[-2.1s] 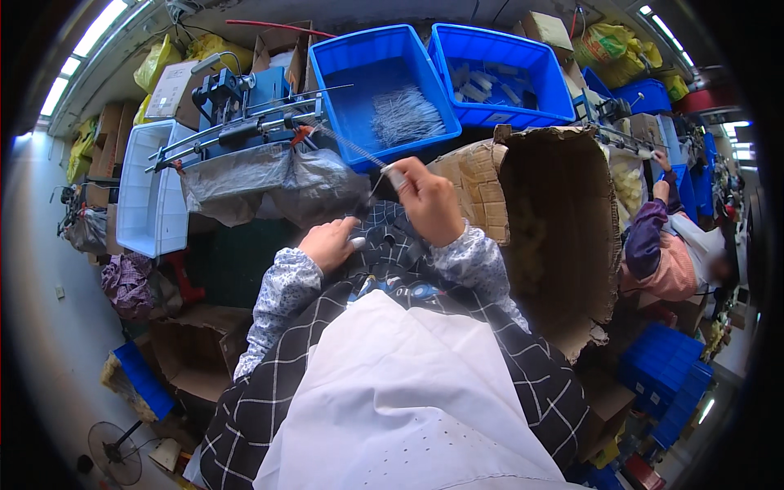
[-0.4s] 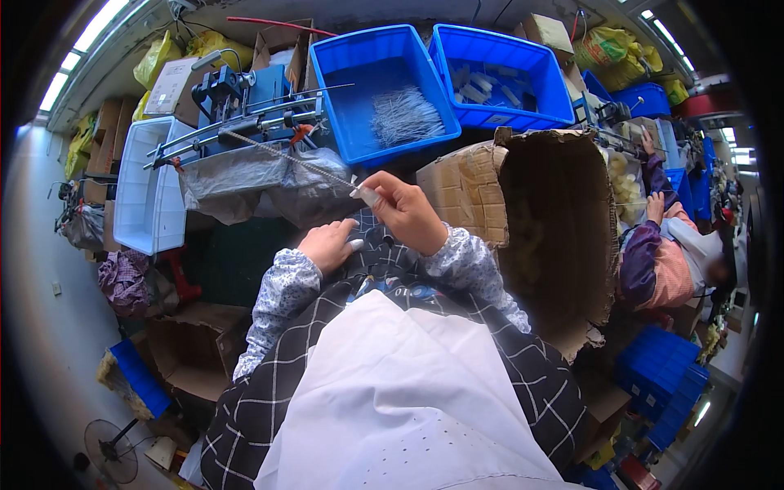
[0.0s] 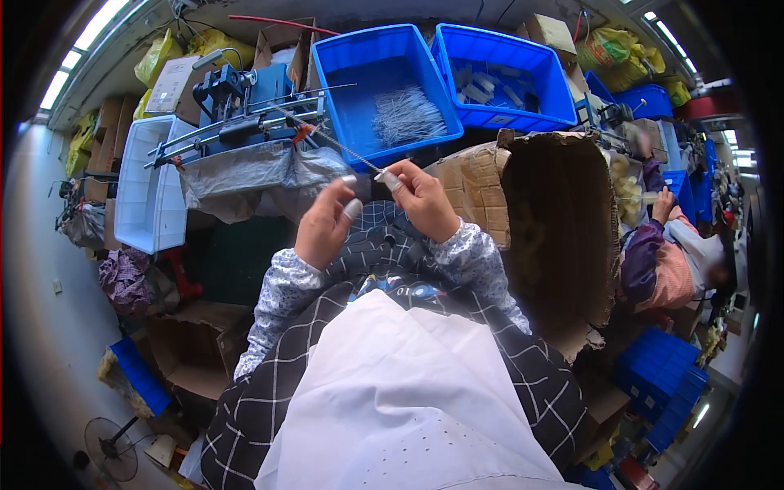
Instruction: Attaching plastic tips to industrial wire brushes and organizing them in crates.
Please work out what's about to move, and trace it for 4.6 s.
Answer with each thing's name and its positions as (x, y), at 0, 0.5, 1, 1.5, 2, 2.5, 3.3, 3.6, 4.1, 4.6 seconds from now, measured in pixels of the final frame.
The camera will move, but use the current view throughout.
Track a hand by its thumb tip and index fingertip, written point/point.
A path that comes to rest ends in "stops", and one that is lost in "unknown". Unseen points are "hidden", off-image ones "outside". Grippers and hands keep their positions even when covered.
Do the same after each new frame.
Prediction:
twisted metal wire rod: (323, 135) (300, 168) (309, 173) (322, 115) (321, 109) (343, 109) (352, 109) (327, 106) (327, 101) (320, 113)
black bristle wire brush: (365, 187) (378, 206) (391, 226) (304, 161) (295, 184) hidden hidden (357, 181) (416, 192) (383, 197)
left hand: (355, 211)/(349, 186) (358, 204)/(360, 185) (325, 189)/(310, 158) (323, 223)/(312, 196) (330, 223)/(325, 197) (335, 226)/(330, 203) (337, 227)/(331, 203) (334, 228)/(332, 202) (337, 226)/(334, 203) (340, 212)/(340, 194)
right hand: (392, 179)/(388, 178) (376, 200)/(373, 197) (384, 200)/(382, 194) (401, 174)/(395, 165) (402, 176)/(397, 163) (405, 175)/(400, 164) (410, 169)/(405, 160) (408, 176)/(401, 169) (405, 176)/(400, 166) (402, 183)/(396, 173)

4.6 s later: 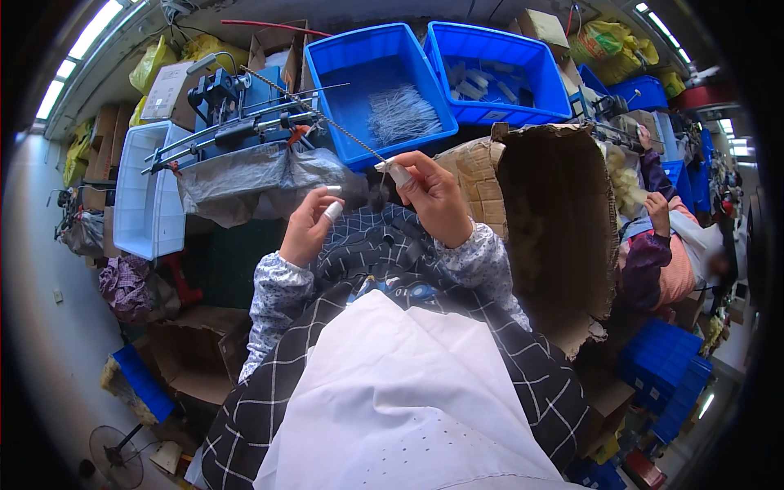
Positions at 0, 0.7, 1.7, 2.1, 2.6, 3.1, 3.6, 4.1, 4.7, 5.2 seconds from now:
twisted metal wire rod: (314, 111) (315, 137) (340, 85) (338, 103) (342, 81) (331, 87) (322, 96) (305, 121) (309, 154) (309, 166)
black bristle wire brush: (379, 194) (393, 216) (400, 89) (393, 102) (385, 120) (419, 125) (351, 195) (373, 189) hidden hidden
left hand: (337, 211)/(336, 193) (325, 184)/(334, 178) (342, 234)/(340, 220) (343, 232)/(343, 219) (343, 232)/(342, 217) (343, 233)/(342, 217) (342, 232)/(343, 217) (338, 197)/(328, 166) (293, 181)/(305, 180) (271, 185)/(286, 180)
right hand: (396, 178)/(391, 168) (394, 187)/(389, 180) (394, 167)/(388, 157) (392, 170)/(387, 160) (402, 159)/(396, 151) (401, 161)/(393, 153) (393, 167)/(388, 160) (384, 175)/(379, 169) (381, 194)/(378, 186) (383, 204)/(378, 194)

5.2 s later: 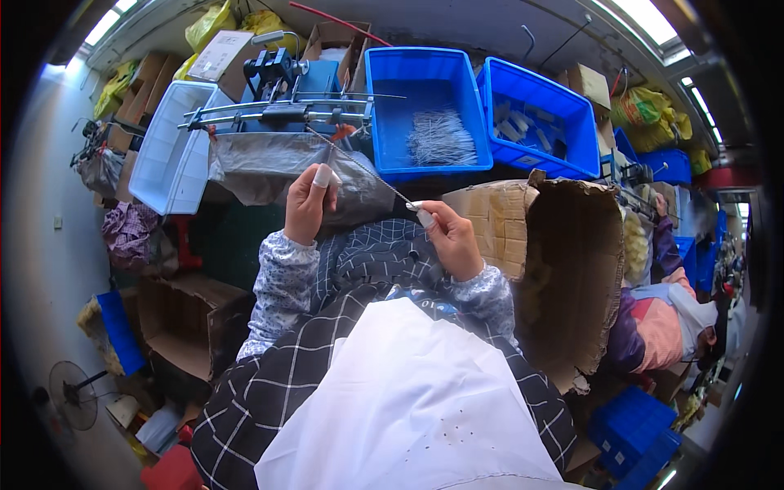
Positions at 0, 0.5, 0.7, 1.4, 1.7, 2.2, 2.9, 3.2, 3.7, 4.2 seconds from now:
twisted metal wire rod: (360, 165) (360, 189) (370, 188) (380, 161) (381, 161) (378, 167) (374, 167) (375, 169) (375, 179) (375, 190)
black bristle wire brush: hidden hidden hidden hidden hidden hidden (303, 193) (280, 109) (286, 232) hidden
left hand: (319, 174)/(334, 173) (307, 174)/(311, 167) (300, 173)/(306, 173) (295, 145)/(302, 147) (288, 151)/(297, 149) (278, 158)/(289, 154) (279, 153)/(289, 151) (283, 153)/(293, 152) (271, 165)/(282, 164) (248, 176)/(260, 173)
right hand: (422, 219)/(419, 209) (428, 221)/(427, 214) (444, 215)/(443, 207) (468, 190)/(462, 185) (469, 191)/(465, 183) (468, 199)/(464, 192) (463, 197)/(461, 187) (465, 198)/(460, 188) (472, 200)/(467, 190) (478, 211)/(471, 200)

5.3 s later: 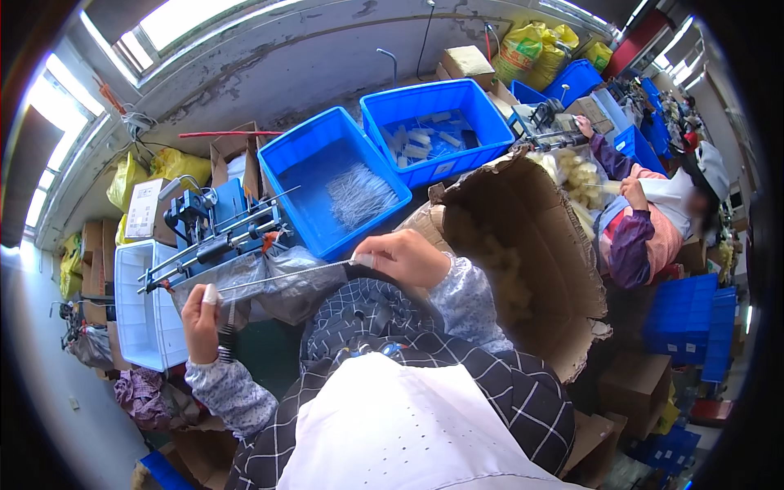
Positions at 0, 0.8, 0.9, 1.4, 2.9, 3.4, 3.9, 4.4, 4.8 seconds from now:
twisted metal wire rod: (284, 277) (281, 289) (279, 290) (278, 293) (275, 294) (274, 295) (271, 296) (273, 290) (272, 289)
black bristle wire brush: hidden hidden hidden hidden hidden (288, 246) (288, 291) (290, 335) (299, 323)
left hand: (206, 295)/(213, 299) (209, 298)/(216, 307) (198, 310)/(207, 317) (198, 305)/(207, 310) (187, 316)/(193, 307) (184, 318)/(187, 308) (187, 317)/(192, 302) (187, 307)/(191, 293) (186, 309)/(189, 295)

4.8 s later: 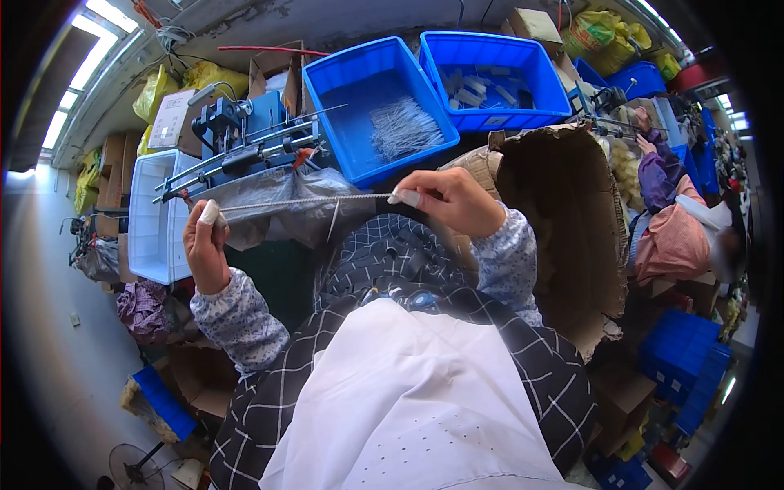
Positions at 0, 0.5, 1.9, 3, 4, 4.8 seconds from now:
twisted metal wire rod: (306, 202) (306, 204) (303, 194) (323, 193) (372, 223) (400, 195)
black bristle wire brush: (330, 245) (345, 238) (367, 238) (449, 211) (491, 226) (505, 262)
left hand: (202, 216)/(209, 201) (204, 215)/(209, 199) (201, 205)/(208, 193) (224, 198)/(233, 188) (311, 256)/(293, 230) (288, 172)/(299, 164)
right hand: (410, 200)/(402, 192) (410, 199)/(402, 195) (403, 195)/(396, 188) (422, 205)/(413, 194) (474, 207)/(465, 201) (484, 233)/(480, 225)

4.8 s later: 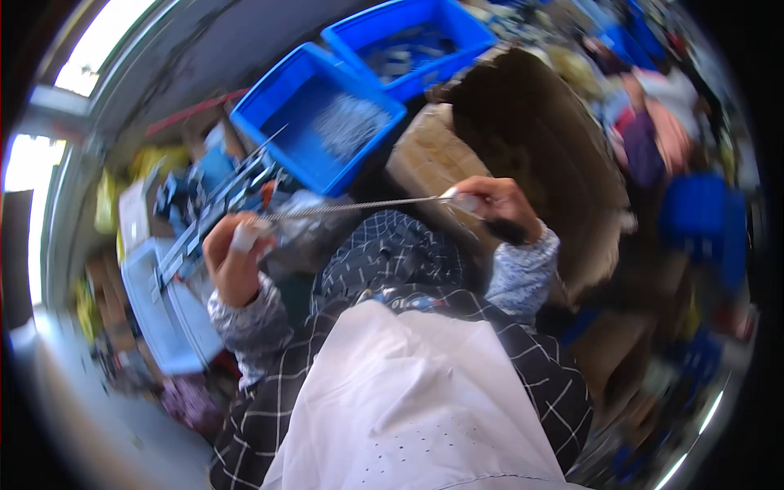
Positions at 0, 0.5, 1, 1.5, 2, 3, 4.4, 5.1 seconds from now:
twisted metal wire rod: (355, 206) (358, 173) (460, 201) (585, 276) (631, 255) (668, 201) (671, 121) (667, 95)
left hand: (238, 237)/(245, 224) (397, 199)/(411, 198) (451, 185)/(452, 193) (569, 238)/(565, 244) (621, 272)/(616, 269) (672, 219)/(667, 218) (659, 114)/(658, 112) (655, 81)/(655, 80)
right hand: (459, 201)/(451, 194) (407, 207)/(405, 200) (496, 246)/(495, 243) (573, 326)/(575, 322) (615, 293)/(615, 289) (666, 225)/(665, 224) (684, 130)/(680, 128) (678, 110)/(676, 107)

